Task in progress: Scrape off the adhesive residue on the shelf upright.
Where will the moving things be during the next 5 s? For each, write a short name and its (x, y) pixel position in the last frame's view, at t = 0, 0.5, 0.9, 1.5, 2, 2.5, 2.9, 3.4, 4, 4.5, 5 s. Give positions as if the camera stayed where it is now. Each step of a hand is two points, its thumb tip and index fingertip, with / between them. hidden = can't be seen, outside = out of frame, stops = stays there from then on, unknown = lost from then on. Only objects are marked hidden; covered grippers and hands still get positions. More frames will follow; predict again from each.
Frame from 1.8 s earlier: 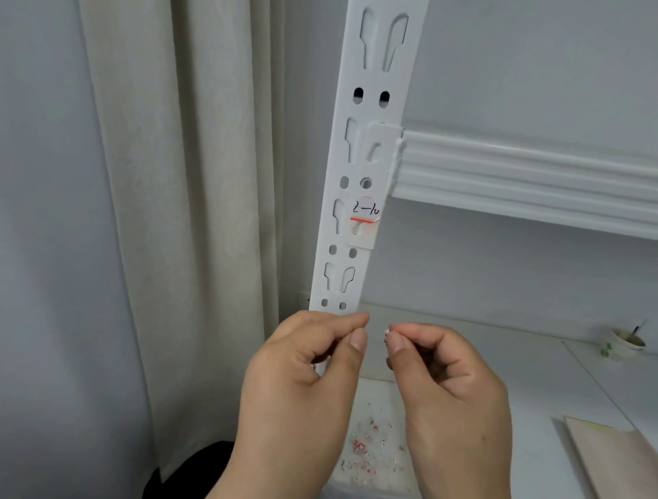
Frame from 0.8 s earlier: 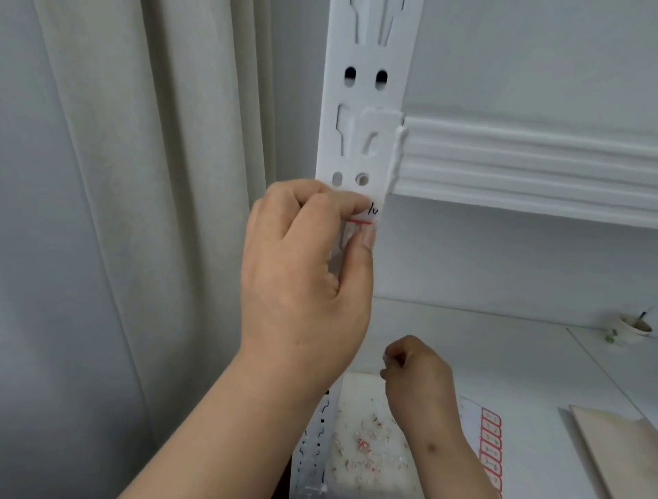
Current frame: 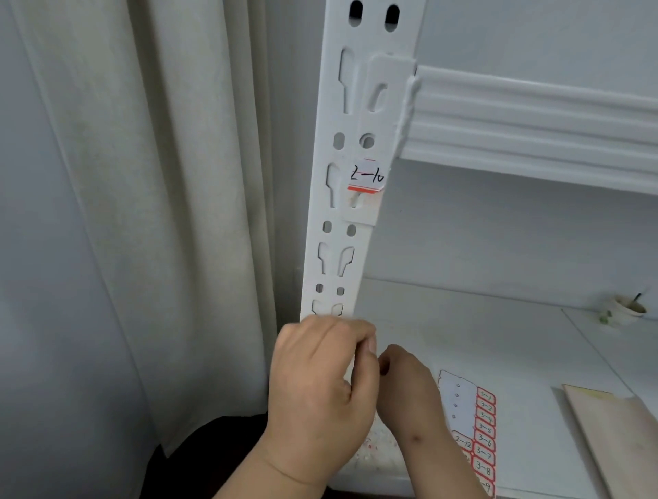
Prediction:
left hand: (359, 337)/(371, 342) (359, 347)/(362, 352) (354, 341)/(358, 344) (350, 333)/(355, 338) (344, 330)/(351, 335) (335, 228)/(319, 195) (350, 167)/(337, 102) (347, 162)/(347, 114) (347, 164)/(347, 120) stops
right hand: (386, 377)/(378, 373) (375, 362)/(380, 370) (394, 387)/(369, 354) (397, 374)/(382, 360) (397, 377)/(379, 362) (400, 220)/(403, 202) (371, 157)/(385, 172) (370, 155)/(381, 176) (371, 156)/(378, 175) (374, 152)/(375, 174) (372, 158)/(368, 180)

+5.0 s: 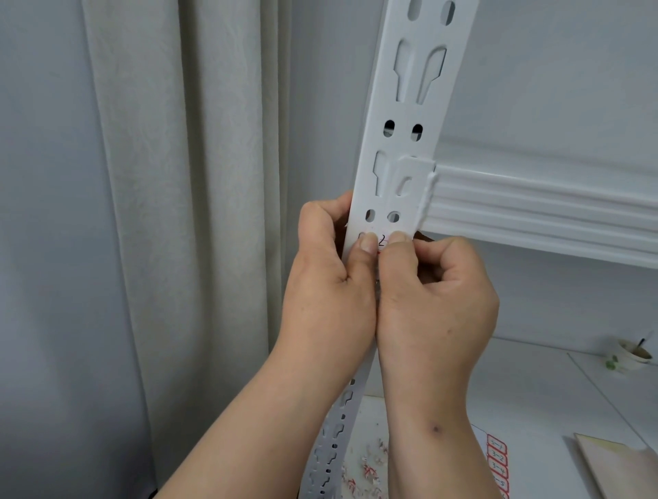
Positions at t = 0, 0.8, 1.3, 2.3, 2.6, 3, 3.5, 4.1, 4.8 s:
right hand: (397, 229)/(394, 248) (397, 228)/(394, 250) (400, 234)/(396, 246) (400, 229)/(395, 247) (401, 231)/(392, 251) (403, 241)/(391, 254) (411, 244)/(395, 265) (407, 244)/(393, 260) (406, 236)/(393, 250)

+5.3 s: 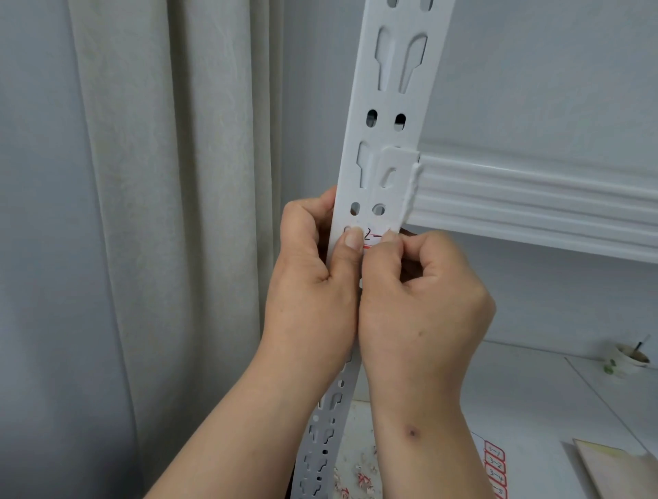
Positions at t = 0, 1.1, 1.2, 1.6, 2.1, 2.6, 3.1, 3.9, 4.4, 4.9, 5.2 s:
right hand: (395, 235)/(381, 253) (396, 236)/(384, 251) (400, 236)/(386, 251) (400, 242)/(387, 251) (394, 234)/(384, 245) (402, 245)/(386, 243) (396, 242)/(389, 239) (394, 243)/(390, 241) (393, 243)/(385, 235) (399, 240)/(391, 252) (408, 248)/(400, 263)

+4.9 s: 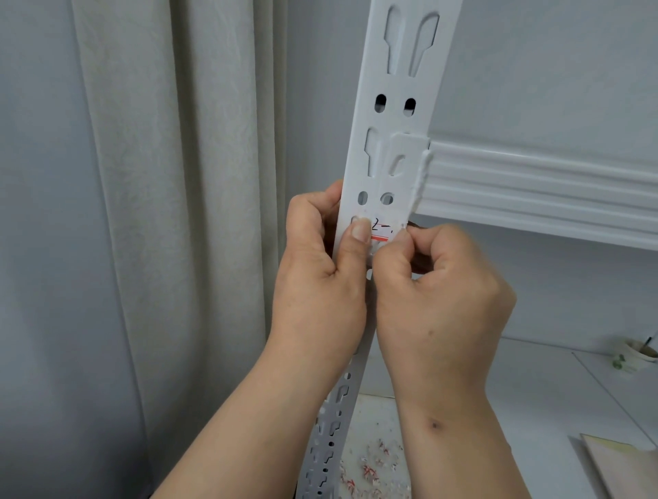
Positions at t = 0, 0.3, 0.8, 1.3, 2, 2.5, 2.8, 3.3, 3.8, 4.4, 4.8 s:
small white label scrap: hidden (408, 230) (404, 226) (420, 248) (408, 395) (401, 415) (398, 425) (392, 442) hidden hidden hidden
left hand: (366, 218)/(366, 190) (365, 218)/(368, 189) (365, 218)/(368, 189) (361, 228)/(363, 197) (384, 447)/(392, 441) (398, 453)/(409, 445) (392, 450)/(402, 438) (388, 453)/(398, 440) (382, 456)/(394, 449) (399, 330)/(393, 297) (371, 243)/(362, 180)
right hand: (408, 230)/(400, 243) (417, 238)/(408, 254) (410, 226)/(401, 243) (424, 255)/(407, 265) (408, 407)/(401, 404) (427, 444)/(415, 465) (405, 433)/(398, 460) (398, 434)/(403, 459) (417, 443)/(402, 427) (433, 282)/(422, 288) (386, 230)/(387, 208)

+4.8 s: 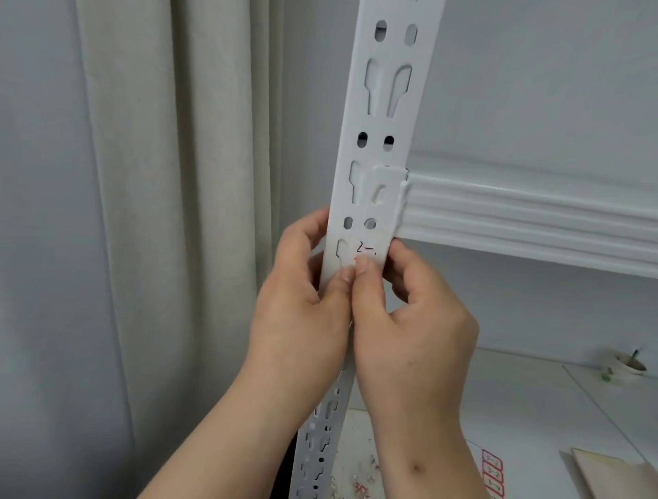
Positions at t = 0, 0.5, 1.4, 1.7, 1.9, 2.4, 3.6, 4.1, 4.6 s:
right hand: (369, 253)/(371, 231) (371, 250)/(373, 238) (388, 249)/(373, 252) (370, 248)/(370, 246) (376, 249)/(374, 249) (377, 253)/(371, 246) (372, 245)/(368, 248) (369, 245)/(375, 248) (367, 245)/(377, 245)

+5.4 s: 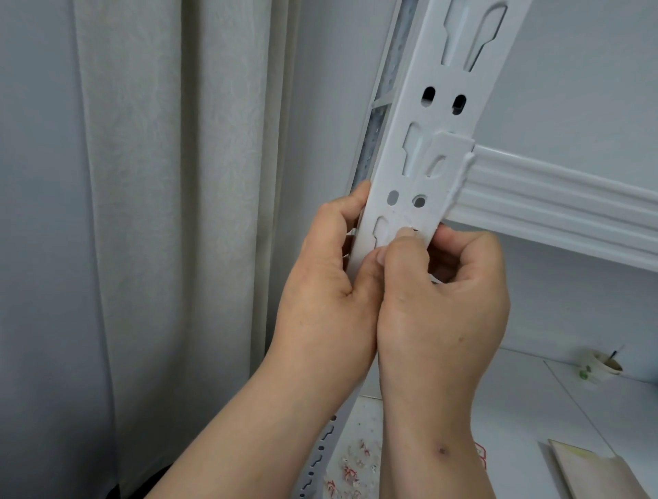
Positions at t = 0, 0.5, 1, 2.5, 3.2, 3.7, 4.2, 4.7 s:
left hand: (399, 252)/(392, 188) (401, 250)/(395, 190) (396, 251)/(391, 187) (402, 248)/(392, 186) (400, 249)/(395, 188) (391, 247)/(395, 186) (393, 262)/(413, 198) (391, 226)/(392, 235)
right hand: (407, 230)/(421, 229) (412, 227)/(417, 229) (410, 223)/(416, 229) (405, 229)/(416, 228) (417, 228)/(414, 230) (424, 247)/(417, 232) (420, 245)/(417, 233) (422, 240)/(417, 238)

